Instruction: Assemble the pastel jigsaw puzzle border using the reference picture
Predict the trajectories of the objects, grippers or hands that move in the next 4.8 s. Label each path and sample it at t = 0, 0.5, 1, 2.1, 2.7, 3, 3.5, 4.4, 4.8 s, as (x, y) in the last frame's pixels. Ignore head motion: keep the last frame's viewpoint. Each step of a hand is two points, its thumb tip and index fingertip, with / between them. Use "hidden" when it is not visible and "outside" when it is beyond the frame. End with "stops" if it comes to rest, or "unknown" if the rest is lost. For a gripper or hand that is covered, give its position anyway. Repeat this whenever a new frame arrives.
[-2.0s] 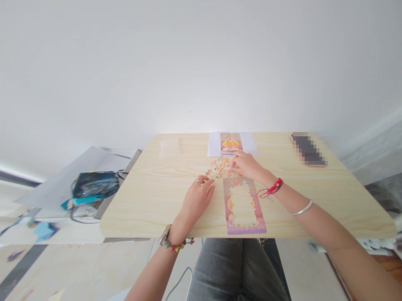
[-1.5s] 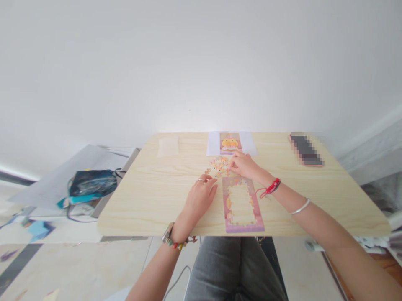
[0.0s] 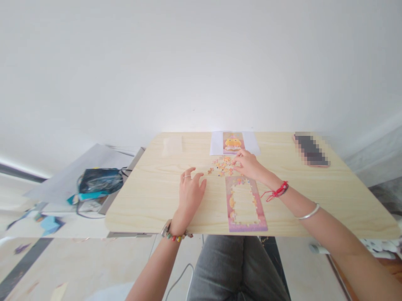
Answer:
left hand: (202, 179)/(204, 176) (211, 182)/(212, 179) (204, 177)/(205, 173) (209, 175)/(212, 171) (207, 174)/(209, 170) (199, 176)/(202, 173) (201, 176)/(204, 171) (206, 179)/(209, 173) (206, 179)/(210, 173)
right hand: (234, 167)/(233, 168) (234, 169)/(230, 169) (241, 158)/(236, 158) (251, 159)/(247, 158) (252, 165)/(249, 166) (235, 167)/(232, 166) (220, 161)/(217, 161) (225, 163)/(228, 167) (230, 163)/(232, 163)

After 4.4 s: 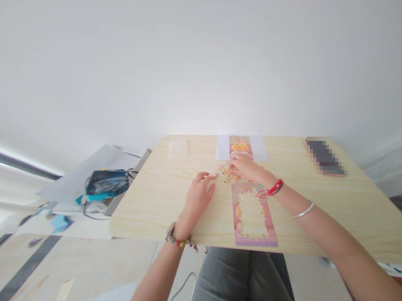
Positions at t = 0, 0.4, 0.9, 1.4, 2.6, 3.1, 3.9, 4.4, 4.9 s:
small pastel puzzle piece: hidden hidden hidden hidden (253, 180) (251, 181) (255, 188) stops
left hand: (212, 184)/(215, 178) (212, 185)/(216, 178) (225, 190)/(229, 184) (213, 186)/(216, 181) (236, 195)/(240, 189) (245, 200)/(251, 193) (247, 200)/(253, 193) (249, 196)/(253, 194) (228, 194)/(234, 187)
right hand: (231, 168)/(234, 172) (237, 168)/(239, 169) (250, 183)/(251, 183) (246, 164)/(245, 164) (259, 189)/(255, 187) (256, 187)/(251, 187) (257, 191)/(257, 194) (260, 192)/(258, 194) (261, 194)/(257, 187)

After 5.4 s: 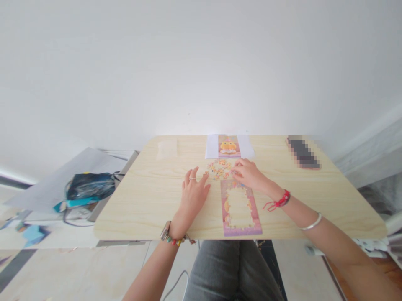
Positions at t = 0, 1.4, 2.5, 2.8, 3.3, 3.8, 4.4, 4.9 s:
small pastel puzzle piece: hidden (237, 171) (232, 189) (232, 194) (234, 196) (235, 201) (232, 188) (233, 189)
left hand: (206, 185)/(209, 175) (212, 186)/(215, 179) (224, 192)/(226, 193) (225, 195)/(229, 194) (230, 198)/(232, 202) (230, 201)/(231, 207) (221, 198)/(226, 193) (223, 199)/(228, 193)
right hand: (234, 174)/(231, 174) (237, 171)/(239, 175) (237, 193)/(234, 190) (237, 201)/(236, 199) (241, 200)/(236, 194) (239, 204)/(237, 202) (233, 190)/(233, 191) (233, 190)/(234, 191)

